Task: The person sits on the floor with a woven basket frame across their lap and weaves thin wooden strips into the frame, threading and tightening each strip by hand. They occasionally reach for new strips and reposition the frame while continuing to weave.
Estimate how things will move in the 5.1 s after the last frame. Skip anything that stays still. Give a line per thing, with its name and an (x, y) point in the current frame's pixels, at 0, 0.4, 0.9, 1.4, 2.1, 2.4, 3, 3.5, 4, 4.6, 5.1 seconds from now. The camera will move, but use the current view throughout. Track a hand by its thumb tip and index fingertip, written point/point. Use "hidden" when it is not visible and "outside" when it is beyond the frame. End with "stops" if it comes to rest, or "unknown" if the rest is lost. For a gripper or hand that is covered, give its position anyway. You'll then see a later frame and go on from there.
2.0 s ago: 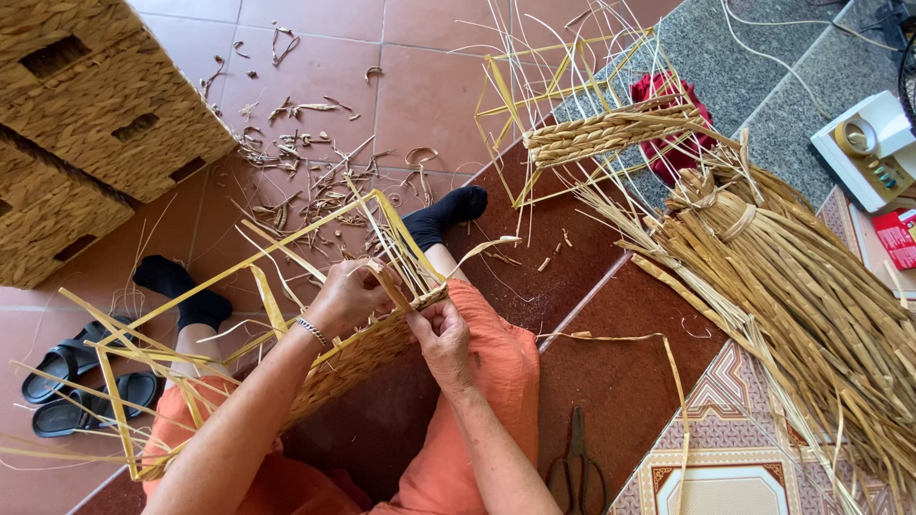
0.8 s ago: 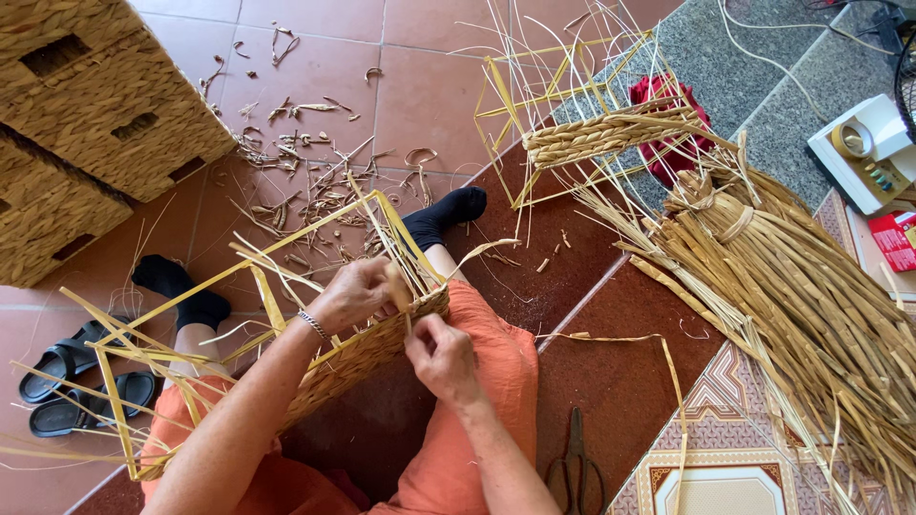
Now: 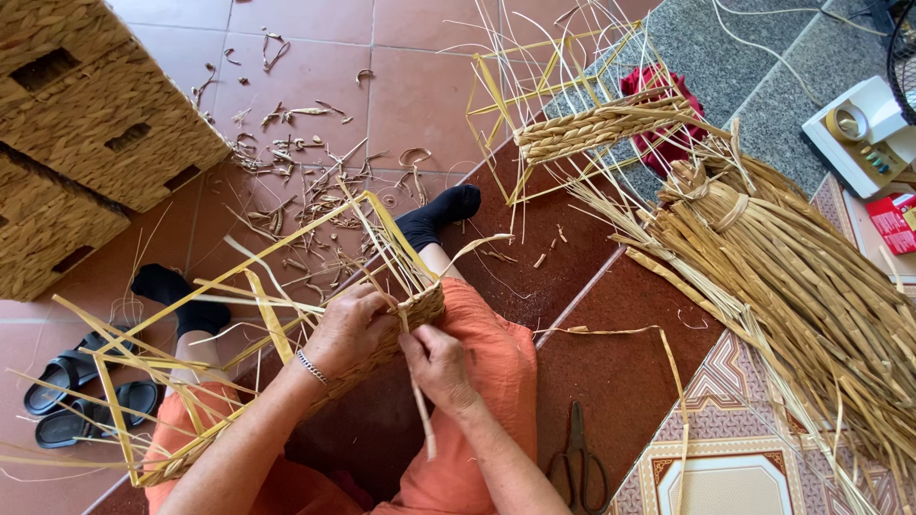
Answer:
flat tan weaving strip: (417, 386) (436, 392) (374, 248) (374, 278) (394, 286) (393, 286) (393, 289) (389, 298) (394, 294) (396, 353) (396, 396)
left hand: (393, 318)/(395, 303) (398, 314)/(400, 290) (397, 291)/(401, 287) (351, 245)/(336, 200) (384, 276)/(388, 279) (384, 289)/(385, 277) (394, 308)/(392, 291) (387, 311)/(394, 307) (397, 311)/(398, 304) (403, 312)/(401, 303) (398, 306)/(399, 302)
right hand: (403, 338)/(410, 351) (417, 346)/(418, 357) (428, 306)/(415, 296) (403, 327)/(407, 332) (400, 322)/(407, 326) (397, 320)/(408, 322) (397, 318)/(406, 317) (397, 319)/(408, 317) (401, 324)/(407, 324) (409, 379)/(419, 358) (392, 348)/(395, 348)

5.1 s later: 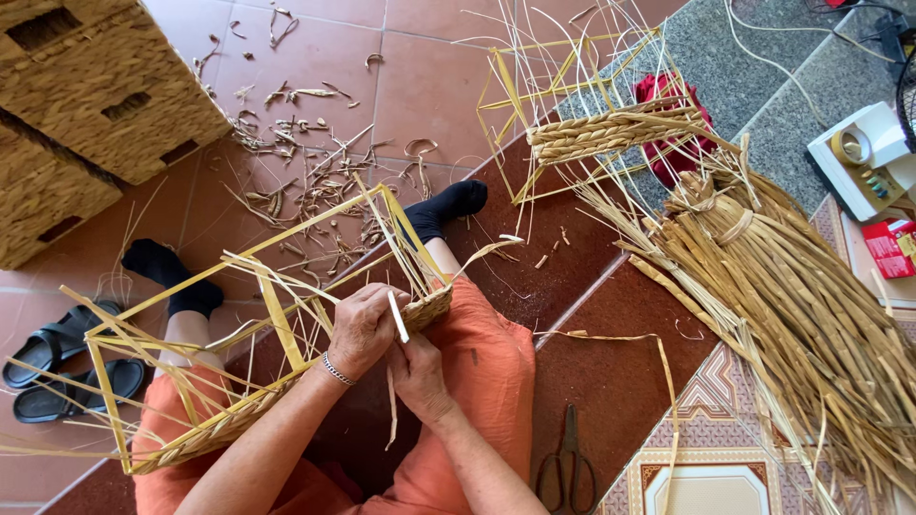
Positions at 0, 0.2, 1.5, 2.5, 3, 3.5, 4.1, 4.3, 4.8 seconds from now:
flat tan weaving strip: (392, 389) (403, 403) (369, 262) (361, 275) (385, 277) (389, 291) (385, 295) (388, 296) (424, 364)
left hand: (401, 300)/(402, 296) (403, 296)/(405, 293) (357, 232)/(322, 188) (348, 219)/(345, 206) (371, 264)/(371, 271) (395, 301)/(398, 288) (390, 306)/(399, 283) (394, 304)/(399, 291) (392, 314)/(399, 306)
right hand: (390, 341)/(393, 341) (395, 353)/(399, 357) (395, 320)/(403, 335) (395, 318)/(401, 337) (397, 318)/(401, 336) (397, 320)/(402, 334) (392, 326)/(402, 326) (400, 320)/(408, 331) (455, 419)/(458, 422)

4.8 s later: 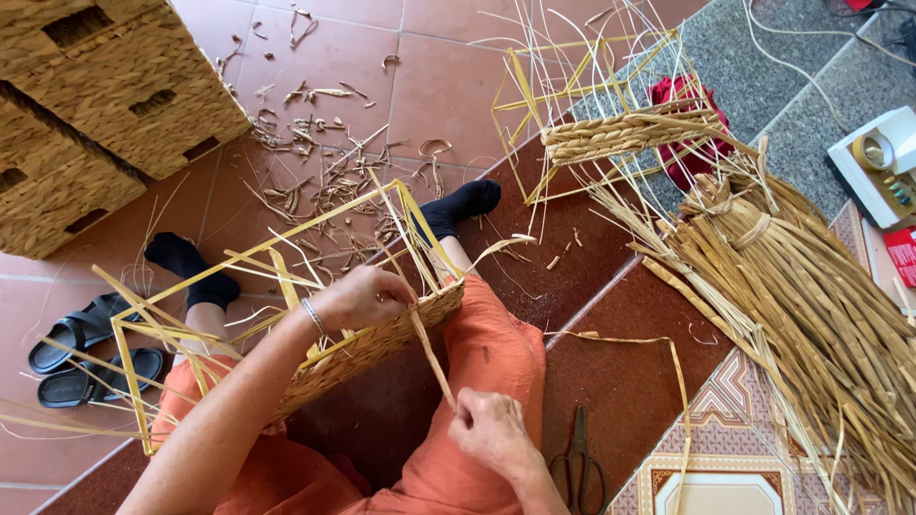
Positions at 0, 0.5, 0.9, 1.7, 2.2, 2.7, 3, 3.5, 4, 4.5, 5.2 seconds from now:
flat tan weaving strip: (434, 360) (406, 317) (412, 326) (408, 356) (372, 272) (367, 260) (357, 250) (382, 273) (366, 256) (365, 256) (366, 265)
left hand: (403, 310)/(411, 302) (403, 314)/(409, 299) (392, 311)/(399, 275) (382, 306)/(387, 282) (385, 293)/(391, 284) (383, 268)/(369, 241) (383, 259)/(389, 244) (398, 266)/(397, 256) (399, 299)/(400, 286) (399, 292)/(398, 284) (399, 309)/(407, 301)
right hand: (464, 417)/(467, 419) (400, 335)/(405, 338) (411, 344)/(420, 345) (403, 324)/(399, 313) (401, 309)/(404, 305) (412, 302)/(410, 297) (410, 316)/(416, 320) stops

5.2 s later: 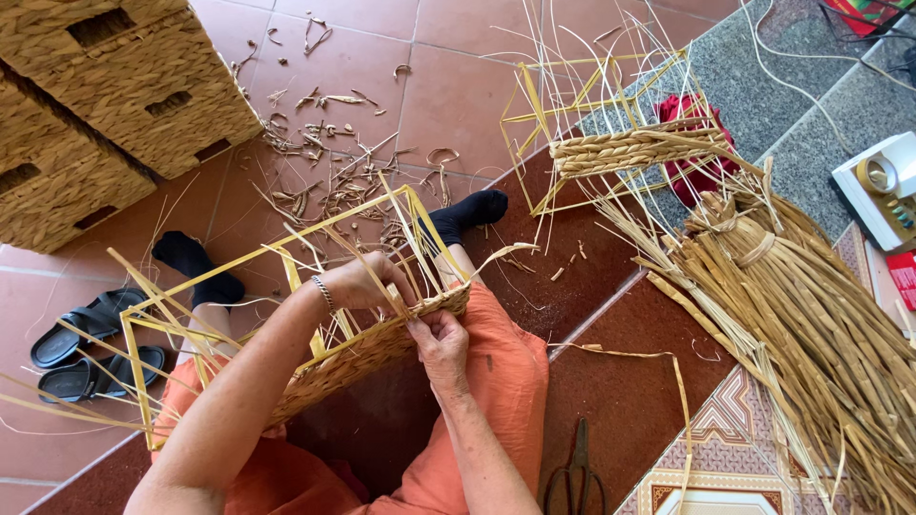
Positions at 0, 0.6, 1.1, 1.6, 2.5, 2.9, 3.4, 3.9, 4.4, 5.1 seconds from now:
flat tan weaving strip: (372, 270) (378, 267) (408, 336) (415, 361) (365, 269) (355, 262) (373, 261) (370, 269) (368, 270) (392, 315)
left hand: (404, 316)/(412, 308) (408, 307)/(410, 306) (395, 332)/(406, 308) (399, 320)/(403, 309) (388, 282)/(393, 282) (388, 282)/(391, 268) (387, 279)/(390, 273) (394, 301)/(390, 288) (399, 313)/(389, 298) (397, 317)/(399, 315)
right hand: (411, 319)/(418, 325) (408, 329)/(409, 336) (407, 376)/(422, 363) (404, 346)/(410, 351) (404, 329)/(402, 303) (409, 339)/(410, 340) (400, 327)/(406, 340) (399, 325)/(406, 338) (398, 326)/(406, 336) (400, 350)/(404, 354)

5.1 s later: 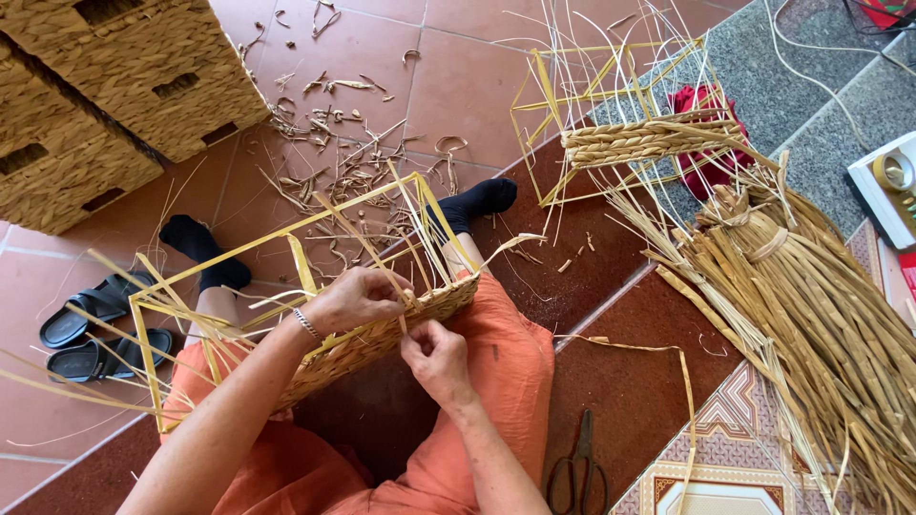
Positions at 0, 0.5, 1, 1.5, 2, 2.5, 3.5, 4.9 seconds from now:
flat tan weaving strip: (398, 303) (403, 347) (410, 359) (383, 380) (400, 355) (397, 281) (404, 266) (398, 290)
left hand: (403, 306)/(405, 304) (412, 293)/(412, 291) (404, 302)/(404, 297) (412, 304)/(401, 308) (407, 316)/(411, 271) (410, 288)/(407, 278) (387, 265)/(393, 253) (388, 298)/(398, 292)
right hand: (405, 339)/(409, 343) (400, 383)/(405, 381) (409, 334)/(407, 345) (389, 350)/(388, 346) (404, 335)/(399, 346) (414, 301)/(420, 297) (405, 316)/(412, 328) (404, 322)/(412, 331)

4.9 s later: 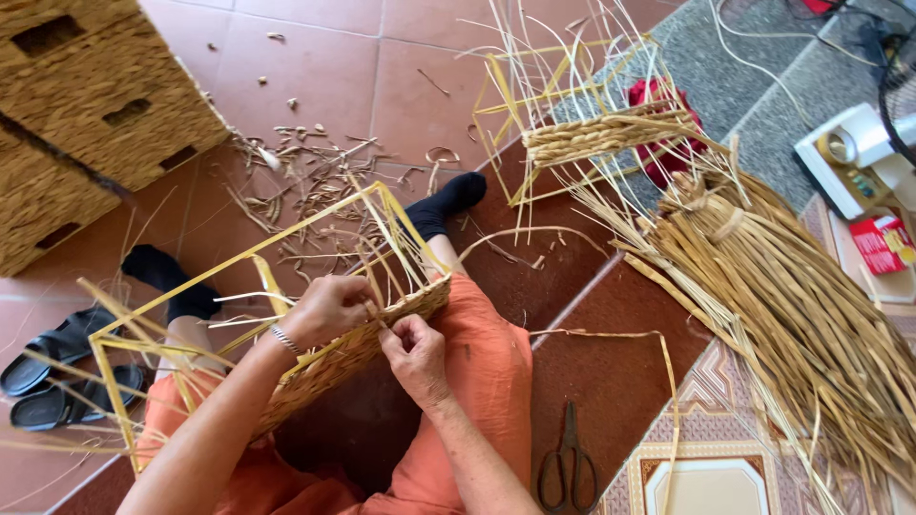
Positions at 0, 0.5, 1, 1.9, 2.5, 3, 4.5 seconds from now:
partly woven yellow basket frame: (291, 328) (295, 304) (289, 307) (296, 319) stops
flat tan weaving strip: (375, 300) (372, 336) (371, 335) (341, 249) (352, 256) (356, 260) (382, 337)
left hand: (366, 310)/(375, 303) (356, 318)/(353, 307) (365, 316)/(359, 316) (364, 287)/(364, 281) (360, 285)/(369, 274) (370, 295)/(375, 283) (373, 316)/(383, 305)
right hand: (384, 332)/(392, 341) (363, 363)/(379, 343) (375, 348)/(386, 358) (399, 331)/(400, 338) (383, 320)/(391, 334) (382, 322)/(393, 325) (391, 364)/(396, 369)

